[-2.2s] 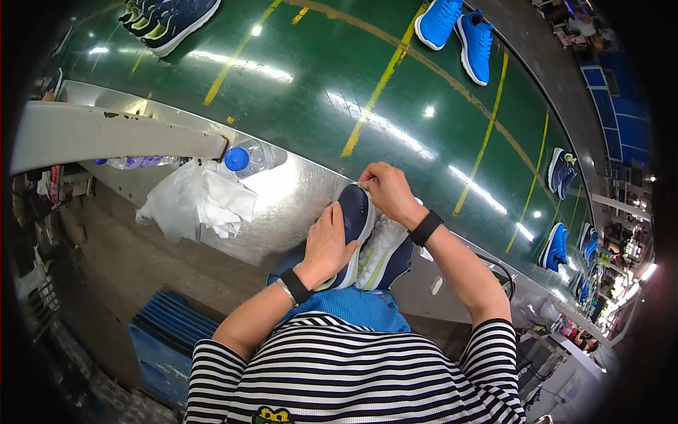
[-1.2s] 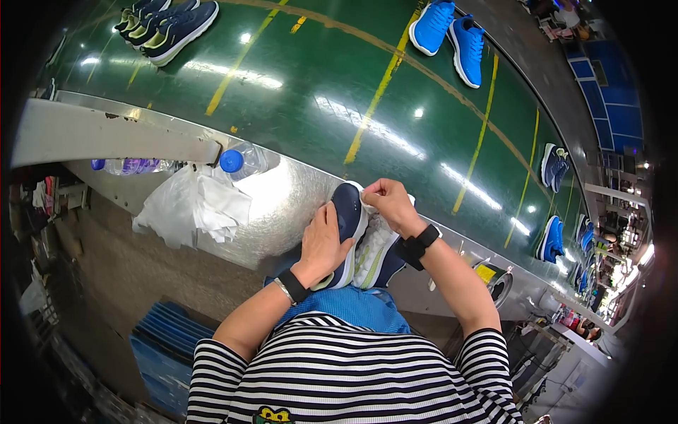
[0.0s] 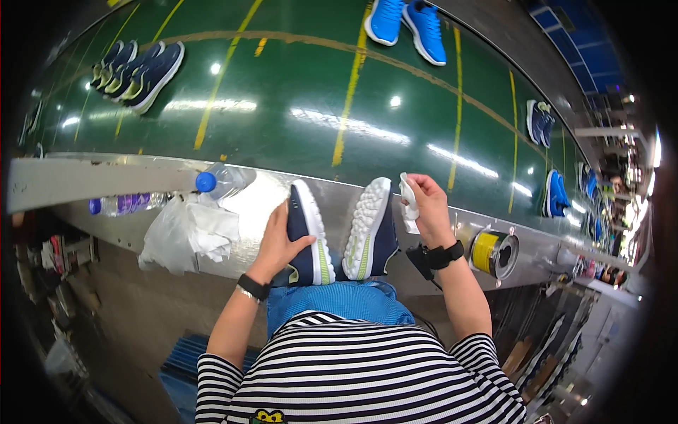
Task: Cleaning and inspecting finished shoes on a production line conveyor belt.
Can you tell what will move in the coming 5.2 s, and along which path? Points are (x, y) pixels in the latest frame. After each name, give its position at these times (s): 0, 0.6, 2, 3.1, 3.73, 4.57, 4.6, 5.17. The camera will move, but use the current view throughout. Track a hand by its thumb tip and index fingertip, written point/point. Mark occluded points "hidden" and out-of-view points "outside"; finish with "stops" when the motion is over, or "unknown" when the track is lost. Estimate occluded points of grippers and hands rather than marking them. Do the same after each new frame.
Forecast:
small white wiping cloth: (408, 197) (384, 183) (388, 186) (383, 187) (387, 223) (373, 273) (371, 280) (419, 260)
left hand: (313, 238)/(290, 200) (362, 282)/(367, 233) (360, 284)/(368, 235) (357, 283)/(362, 231) (353, 280)/(359, 243) (353, 276)/(362, 241) (353, 276)/(362, 241) (292, 243)/(275, 218)
right hand: (405, 180)/(402, 179) (388, 181)/(387, 181) (386, 194)/(387, 192) (380, 194)/(380, 186) (385, 229)/(387, 224) (370, 276)/(369, 273) (374, 279)/(373, 277) (389, 255)/(395, 233)

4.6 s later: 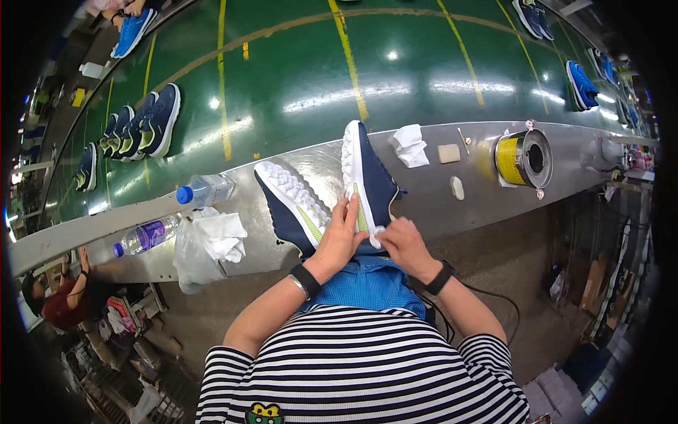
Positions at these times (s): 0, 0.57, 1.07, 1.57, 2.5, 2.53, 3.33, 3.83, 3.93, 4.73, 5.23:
navy sneaker with white sole: (291, 208) (298, 207) (302, 208) (305, 209) (309, 203) stops
navy sneaker with white sole: (368, 180) (369, 179) (352, 191) (355, 193) (332, 206) (333, 210) (365, 264) (361, 270) (361, 270) (357, 272) (361, 264)
small white wiping cloth: (378, 232) (426, 193) (426, 193) (426, 193) (426, 193) (426, 193) (390, 247) (387, 251) (387, 252) (378, 256) (391, 242)
left hand: (364, 234)/(354, 195) (292, 222)/(274, 205) (307, 213)/(289, 207) (322, 257)/(298, 207) (311, 236)/(306, 206) (303, 238)/(300, 207) (349, 221)/(352, 237) (346, 224)/(345, 249) (347, 225)/(345, 248) (345, 225)/(342, 252) (336, 229)/(343, 246)
right hand: (387, 231)/(383, 229) (399, 200)/(394, 175) (374, 210)/(369, 183) (370, 203)/(366, 187) (384, 228)/(383, 208) (401, 219)/(402, 202) (388, 244)/(384, 242) (380, 247)/(379, 242) (383, 248)/(382, 244) (376, 249)/(376, 245) (391, 233)/(391, 228)

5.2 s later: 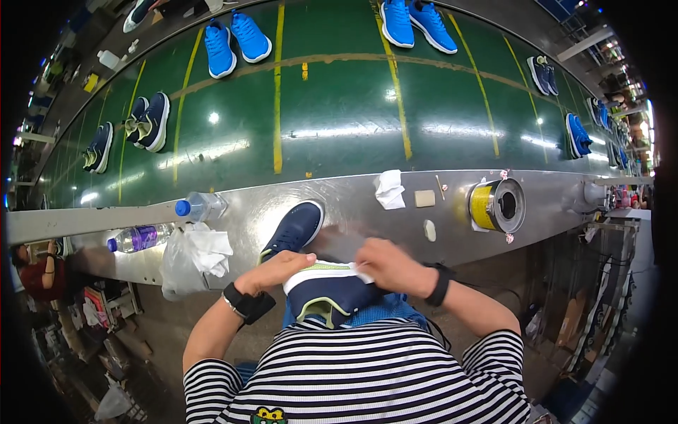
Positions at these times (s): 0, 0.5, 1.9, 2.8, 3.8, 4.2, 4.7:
navy sneaker with white sole: (293, 231) (293, 231) (265, 238) (289, 241) (273, 249) stops
navy sneaker with white sole: (334, 290) (337, 231) (332, 231) (323, 245) stops
small white wiping cloth: (360, 272) (410, 218) (411, 227) (414, 216) (258, 202) (259, 196) (256, 206)
left hand: (314, 256)/(319, 272) (308, 254)/(327, 256) (276, 267)/(249, 233) (285, 236)/(269, 217) (285, 248)/(267, 227) stops
right hand: (363, 264)/(363, 261) (416, 232)/(418, 215) (353, 265)/(365, 227) (415, 217)/(419, 211) (282, 201)/(281, 200) (286, 191)/(279, 189) (280, 205)/(276, 204)

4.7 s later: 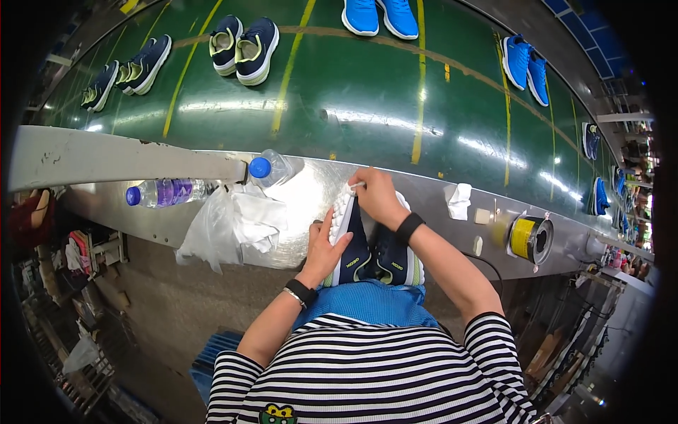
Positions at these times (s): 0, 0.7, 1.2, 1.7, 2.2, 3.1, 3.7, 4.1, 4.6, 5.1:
navy sneaker with white sole: (399, 248) (399, 248) (399, 248) (399, 248) (402, 239) (412, 234) stops
small white wiping cloth: (352, 188) (342, 233) (346, 219) (337, 301) (431, 242) (445, 223) (420, 188) (440, 211) (553, 244) (543, 243)
left hand: (347, 237)/(331, 208) (351, 241)/(326, 205) (324, 240)/(323, 221) (320, 239)/(319, 222) (378, 263)/(394, 234) (394, 258)/(421, 239) (391, 262)/(418, 242) (390, 261)/(417, 241) (377, 261)/(406, 237) (379, 254)/(406, 231)
right hand: (359, 190)/(354, 187) (349, 228)/(343, 225) (350, 211)/(346, 207) (339, 287)/(333, 285) (424, 235)/(422, 229) (433, 219)/(431, 216) (409, 188)/(407, 186) (427, 222)/(425, 215) (540, 242)/(543, 237) (533, 237)/(532, 232)

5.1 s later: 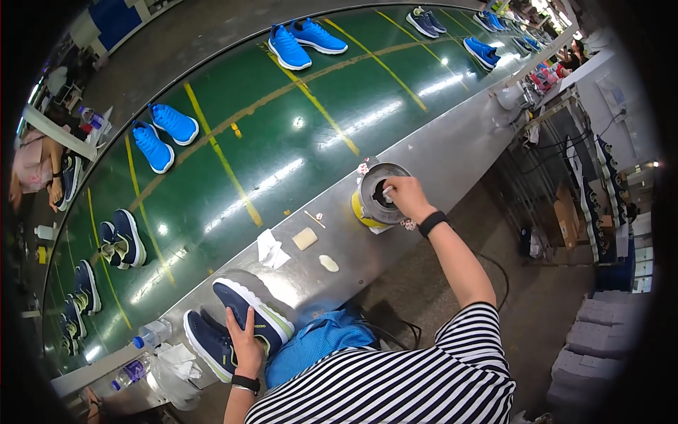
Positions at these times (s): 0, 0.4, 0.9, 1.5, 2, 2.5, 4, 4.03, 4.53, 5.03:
small white wiping cloth: (388, 194) (389, 193) (242, 295) (220, 282) (221, 282) (254, 304) (275, 313) (276, 313) (278, 302) (278, 292)
left hand: (249, 338)/(250, 310) (255, 334)/(255, 307) (262, 331)/(262, 306) (264, 333)/(263, 309) (264, 336)/(263, 309) (259, 331)/(254, 308) (238, 317)/(228, 292) (240, 317)/(230, 292) (260, 320)/(249, 299) (262, 318)/(252, 298)
right hand: (389, 190)/(385, 186) (391, 191)/(387, 185) (251, 288)/(245, 288) (237, 276)/(231, 276) (233, 275)/(230, 275) (268, 299)/(261, 300) (277, 310)/(276, 303) (276, 312)/(275, 305) (277, 301)/(281, 297) (280, 292)/(283, 290)

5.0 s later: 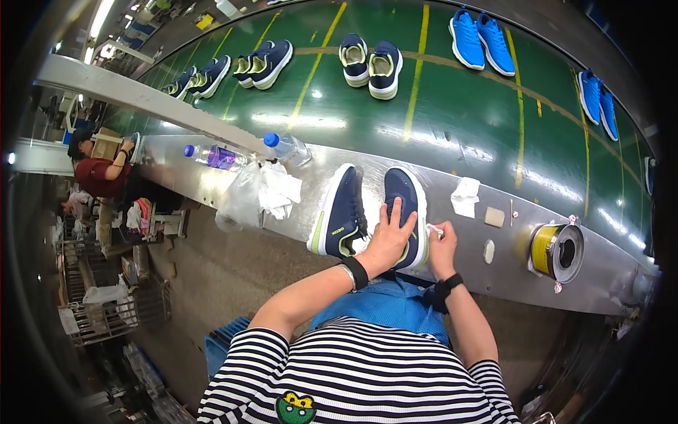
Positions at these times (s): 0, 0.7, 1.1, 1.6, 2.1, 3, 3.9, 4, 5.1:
navy sneaker with white sole: (338, 212) (347, 214) (337, 239) (334, 240) (338, 237) (337, 224) (336, 212) (336, 210) (357, 188)
navy sneaker with white sole: (406, 216) (385, 223) (385, 223) (385, 223) (385, 223) (385, 223) (388, 228) (387, 228) (394, 205)
small white wiping cloth: (434, 230) (330, 202) (324, 196) (323, 211) (310, 226) (450, 242) (442, 242) stops
left hand: (400, 234)/(413, 213) (339, 236)/(328, 211) (330, 249)/(330, 225) (326, 247)/(327, 226) (319, 234)/(329, 228) (313, 223)/(330, 226) (308, 212)/(327, 215) (309, 210)/(329, 214) (340, 185)/(363, 191)
right hand: (427, 231)/(431, 233) (343, 207)/(340, 202) (333, 204)/(333, 201) (334, 212)/(334, 210) (327, 233)/(321, 229) (455, 249)/(462, 235) (393, 251)/(405, 229) (394, 250)/(403, 229) (417, 211)/(396, 201)

